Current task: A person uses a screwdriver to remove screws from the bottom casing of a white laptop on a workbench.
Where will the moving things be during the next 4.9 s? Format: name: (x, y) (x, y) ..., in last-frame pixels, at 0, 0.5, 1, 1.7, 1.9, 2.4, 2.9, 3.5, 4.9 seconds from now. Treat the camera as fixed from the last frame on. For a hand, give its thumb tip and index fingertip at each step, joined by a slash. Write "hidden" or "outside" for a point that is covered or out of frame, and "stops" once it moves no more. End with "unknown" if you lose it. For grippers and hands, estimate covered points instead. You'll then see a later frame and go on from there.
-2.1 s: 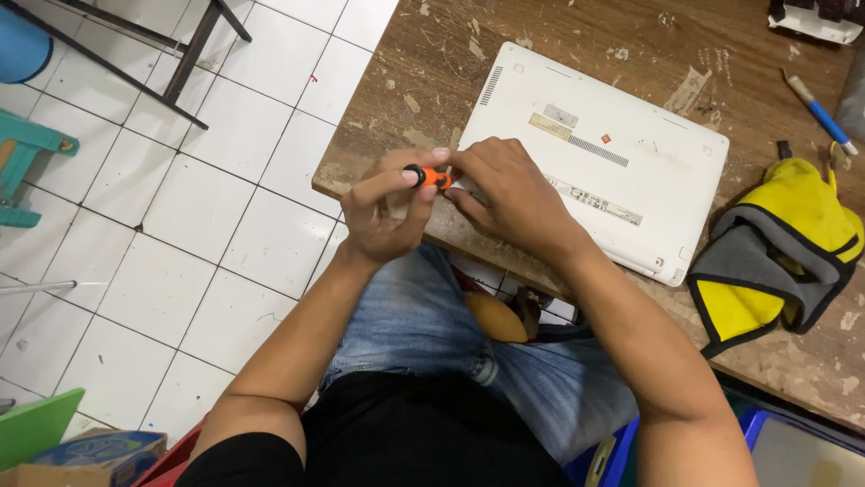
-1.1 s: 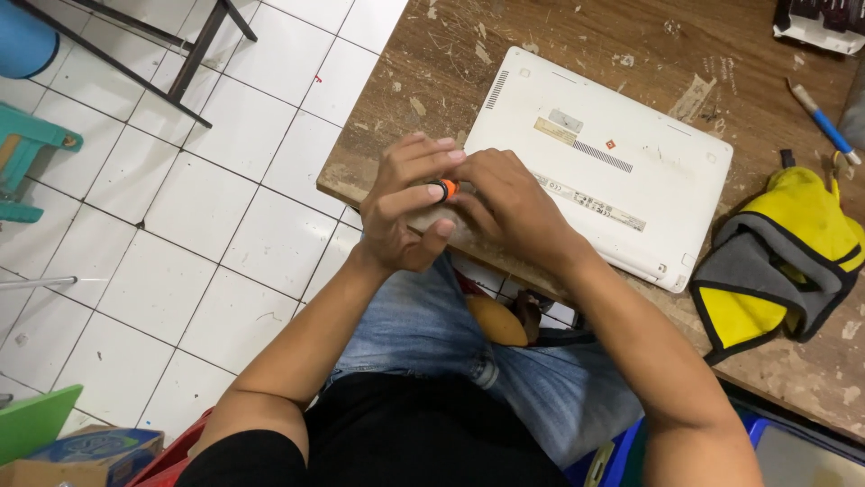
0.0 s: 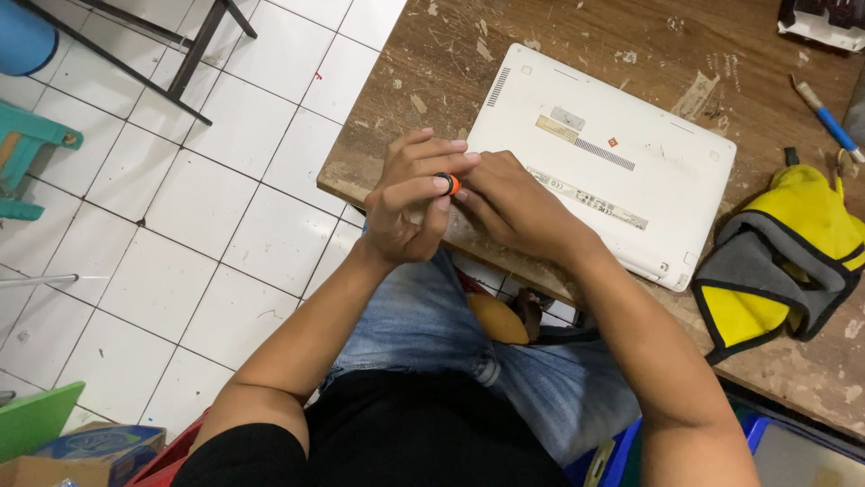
left hand: (450, 199)/(448, 187) (452, 205)/(440, 181) (444, 206)/(442, 186) (455, 201)/(433, 179) (454, 200)/(440, 180) (469, 194)/(453, 185) (453, 189)/(425, 186) (467, 203)/(416, 189) (473, 198)/(436, 181)
right hand: (451, 195)/(447, 188) (455, 189)/(444, 179) (458, 192)/(453, 182) (454, 190)/(450, 174) (451, 198)/(450, 173) (451, 201)/(449, 182) (454, 194)/(445, 170) stops

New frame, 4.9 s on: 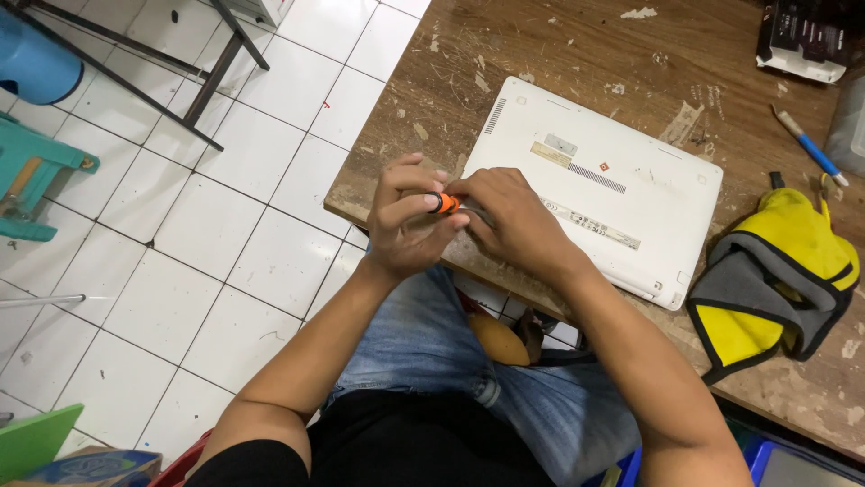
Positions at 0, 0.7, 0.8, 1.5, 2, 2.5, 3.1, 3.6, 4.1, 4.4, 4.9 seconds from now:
orange and black screwdriver: (446, 204) (443, 205) (437, 209) (437, 204) (437, 207) (434, 207) (434, 206) (436, 202) (435, 197) (432, 198) (422, 196)
left hand: (472, 219)/(437, 203) (459, 213)/(432, 209) (462, 216)/(421, 213) (443, 216)/(425, 206) (437, 218)/(422, 211) (455, 213)/(417, 212) (456, 227)/(414, 209) (436, 217)/(421, 199) (441, 210)/(420, 194) (457, 208)/(411, 195) (446, 201)/(395, 193)

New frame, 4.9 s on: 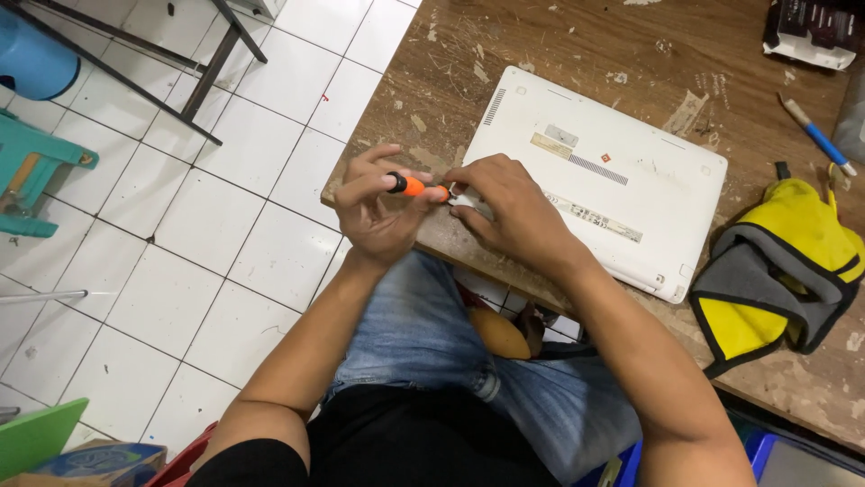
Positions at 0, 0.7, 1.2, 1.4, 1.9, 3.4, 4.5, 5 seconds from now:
orange and black screwdriver: (419, 188) (403, 179) (436, 176) (441, 176) (437, 175) (500, 166) (481, 172) (501, 166)
left hand: (443, 193)/(390, 185) (406, 175)/(349, 167) (440, 178)/(381, 168) (449, 181)/(390, 169) (451, 184)/(398, 168) (492, 208)/(518, 154) (520, 194)/(489, 159) (522, 191)/(505, 112)
right hand: (456, 209)/(444, 179) (460, 201)/(451, 183) (549, 166)/(550, 159) (579, 156)/(579, 151) (581, 171)/(578, 157) (484, 187)/(504, 184) (478, 193)/(487, 183) (482, 190)/(479, 178)

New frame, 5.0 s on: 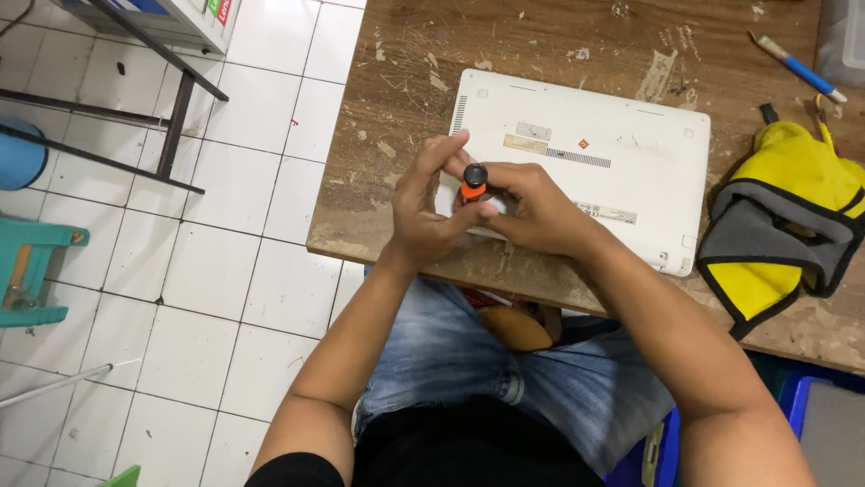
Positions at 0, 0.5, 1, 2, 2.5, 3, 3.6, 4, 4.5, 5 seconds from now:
orange and black screwdriver: (473, 185) (463, 198) (465, 188) (492, 177) (483, 185) (481, 183) (484, 186) (476, 189) stops
left hand: (501, 207)/(465, 132) (499, 230)/(482, 190) (500, 205)/(468, 201) (485, 204)/(481, 181) (488, 207)/(464, 199) (478, 201)/(485, 199) (483, 205)/(483, 194) (490, 211)/(455, 202) (484, 207)/(470, 200) (487, 212)/(487, 197)
right hand: (460, 213)/(454, 200) (458, 219)/(461, 202) (515, 188)/(503, 163) (483, 191)/(483, 133) (490, 200)/(481, 150) (482, 201)/(476, 148) (471, 208)/(474, 149) (466, 212)/(473, 149) (470, 211)/(469, 161) (472, 215)/(471, 166)

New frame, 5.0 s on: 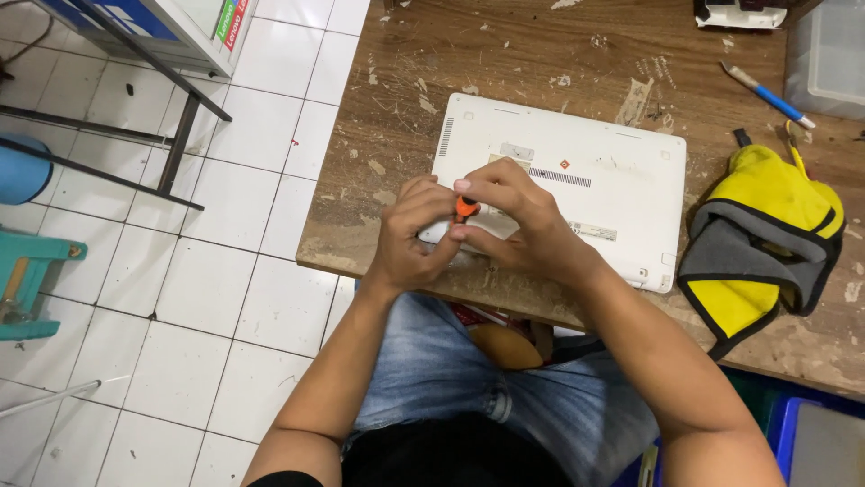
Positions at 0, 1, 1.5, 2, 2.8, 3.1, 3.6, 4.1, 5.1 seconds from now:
orange and black screwdriver: (464, 210) (466, 205) (464, 204) (461, 205) (477, 190) (485, 168) (521, 124) (527, 92) (518, 110)
white laptop: (556, 191) (556, 191) (556, 191) (556, 191) (557, 185) (564, 168) (590, 129) (592, 118) (592, 118)
left hand: (471, 228)/(473, 214) (469, 223)/(473, 212) (472, 229)/(466, 208) (476, 227)/(444, 218) (492, 256)/(488, 196) (497, 236)/(499, 175) (532, 202)/(537, 149) (555, 74)/(571, 52) (553, 111)/(547, 106)
right hand: (456, 230)/(454, 183) (452, 227)/(456, 169) (458, 218)/(457, 174) (464, 217)/(453, 177) (458, 212)/(475, 154) (463, 185)/(481, 133) (504, 145)/(533, 82) (516, 141)/(537, 73) (508, 157)/(512, 142)

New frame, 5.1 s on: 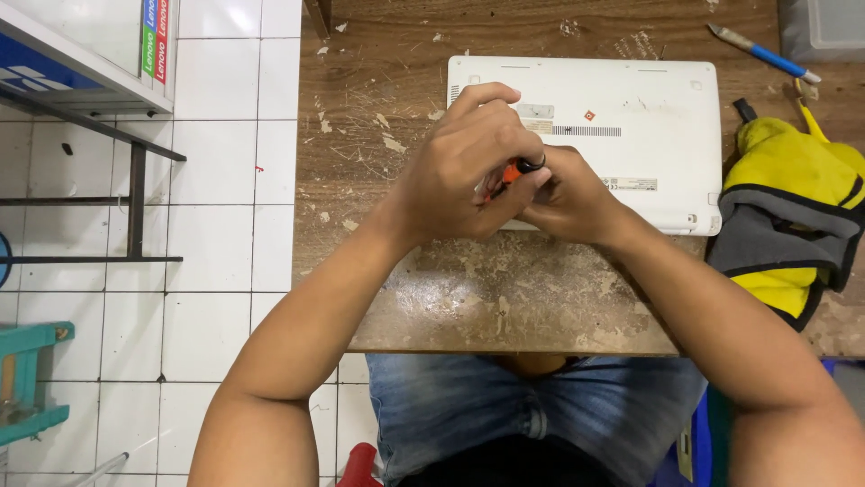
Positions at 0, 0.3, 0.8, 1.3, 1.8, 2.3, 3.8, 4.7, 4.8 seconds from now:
left hand: (548, 173)/(540, 166) (527, 165)/(538, 164) (527, 175)/(531, 174) (520, 187)/(540, 183) (523, 178)/(531, 174) (527, 180)/(532, 173) (537, 179)/(543, 171) (537, 183)/(530, 172) (524, 177)/(534, 169)
right hand: (497, 199)/(499, 181) (509, 205)/(484, 189) (503, 210)/(479, 194) (511, 216)/(501, 207) (505, 211)/(483, 196) (507, 203)/(480, 200) (494, 218)/(488, 207) (491, 213)/(479, 198) (497, 211)/(484, 205)

